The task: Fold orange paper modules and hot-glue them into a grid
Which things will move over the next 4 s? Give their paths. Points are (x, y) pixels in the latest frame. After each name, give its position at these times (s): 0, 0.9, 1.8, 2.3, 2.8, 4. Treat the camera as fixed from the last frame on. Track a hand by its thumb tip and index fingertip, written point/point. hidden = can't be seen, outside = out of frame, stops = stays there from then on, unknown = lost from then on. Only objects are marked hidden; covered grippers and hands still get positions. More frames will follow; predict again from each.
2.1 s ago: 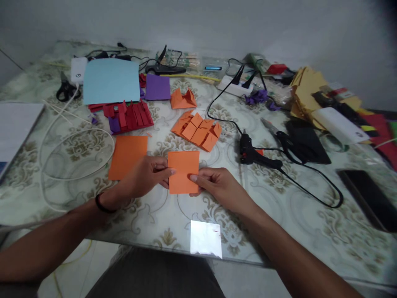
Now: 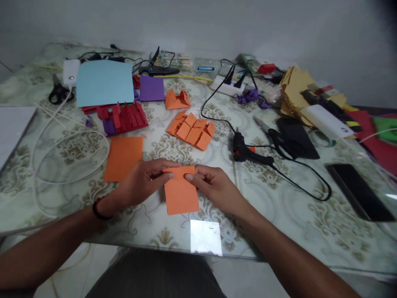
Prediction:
orange paper sheet being folded: (181, 190) (183, 192) (182, 197) (179, 211) (157, 166) (183, 191)
left hand: (173, 175)/(179, 168) (174, 175)/(182, 167) (174, 177)/(184, 171) (181, 186)/(176, 191) (149, 141)/(146, 148) (175, 175)/(178, 166)
right hand: (184, 174)/(190, 186) (184, 174)/(196, 186) (187, 170)/(189, 183) (175, 189)/(186, 199) (189, 180)/(195, 188) (187, 173)/(194, 180)

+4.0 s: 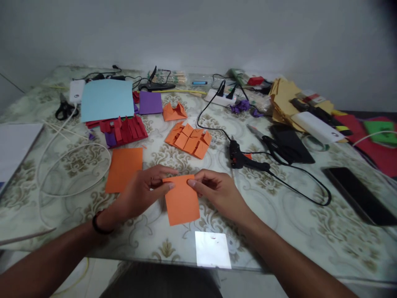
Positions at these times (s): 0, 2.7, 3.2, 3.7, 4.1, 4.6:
orange paper sheet being folded: (182, 200) (183, 200) (182, 201) (184, 200) (186, 210) (174, 196)
right hand: (186, 181)/(193, 189) (184, 183)/(188, 189) (184, 185)/(187, 190) (185, 185)/(188, 190) (180, 194)/(188, 199) (187, 187)/(197, 193)

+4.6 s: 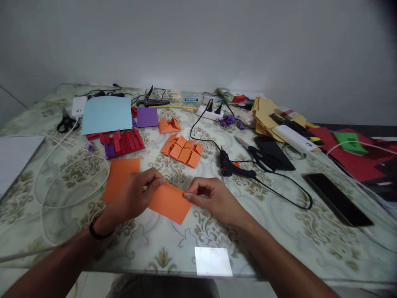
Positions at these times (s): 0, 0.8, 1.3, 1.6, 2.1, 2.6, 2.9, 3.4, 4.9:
orange paper sheet being folded: (170, 203) (172, 207) (173, 215) (165, 199) (173, 213) (180, 206) (184, 199) (177, 197) (174, 182)
left hand: (162, 179)/(160, 187) (171, 188)/(169, 194) (172, 196)/(172, 200) (164, 184)/(161, 188) (173, 199)/(173, 202) (166, 197)/(165, 196) (162, 186)/(158, 187) (166, 186)/(153, 192) (170, 177)/(172, 176)
right hand: (181, 194)/(191, 200) (178, 195)/(180, 196) (185, 203)/(184, 202) (199, 189)/(198, 187) (182, 203)/(181, 204) (188, 198)/(188, 196) (188, 192)/(191, 191) (184, 183)/(186, 185) (182, 189)/(187, 192)

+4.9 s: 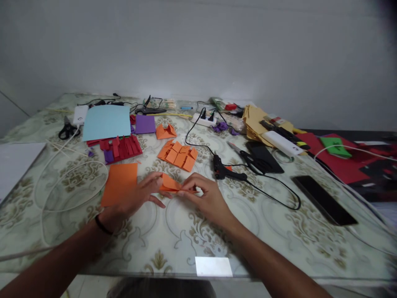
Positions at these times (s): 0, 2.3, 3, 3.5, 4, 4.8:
orange paper sheet being folded: (170, 185) (179, 181) (176, 182) (174, 178) (173, 182) (176, 190)
right hand: (177, 191)/(181, 194) (192, 195)/(185, 186) (194, 195)/(183, 190) (190, 180)/(184, 188) (184, 183)/(185, 193) (180, 184)/(181, 189)

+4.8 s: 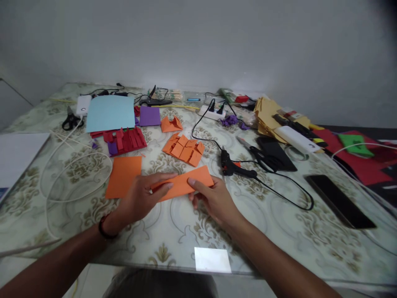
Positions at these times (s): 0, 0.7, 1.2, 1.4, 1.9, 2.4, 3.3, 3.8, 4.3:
orange paper sheet being folded: (182, 185) (181, 191) (182, 197) (181, 195) (185, 200) stops
left hand: (171, 184)/(178, 176) (174, 192)/(185, 183) (173, 198)/(188, 186) (175, 196)/(189, 182) (175, 200)/(184, 186) (176, 198)/(185, 182) unknown
right hand: (186, 179)/(187, 184) (186, 181)/(185, 187) (191, 178)/(191, 187) (193, 175)/(191, 182) (193, 175)/(194, 185) (188, 178)/(195, 191) (189, 177)/(192, 187) (191, 174)/(193, 183) (194, 174)/(195, 183)

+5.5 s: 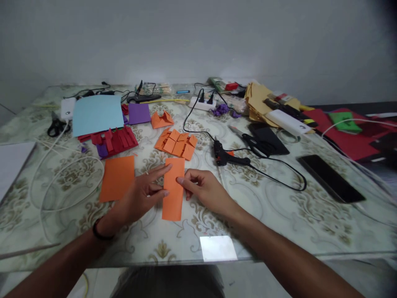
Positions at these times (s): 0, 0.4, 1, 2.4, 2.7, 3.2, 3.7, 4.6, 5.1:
orange paper sheet being folded: (173, 189) (172, 188) (171, 182) (169, 177) (170, 179) (170, 189) (171, 196) (168, 196) (161, 184)
left hand: (169, 191)/(173, 169) (167, 191)/(170, 164) (169, 191)/(168, 159) (165, 190)/(164, 155) (164, 190)/(165, 157) (166, 183)/(165, 170) (170, 186)/(167, 187) (159, 179)/(156, 185) (153, 172)/(152, 178)
right hand: (173, 179)/(186, 190) (172, 181)/(185, 195) (172, 185)/(186, 196) (175, 182)/(178, 184) (174, 183)/(180, 184) (174, 185)/(180, 187) (173, 185)/(180, 191) (177, 192)/(184, 196) (183, 177)/(182, 177)

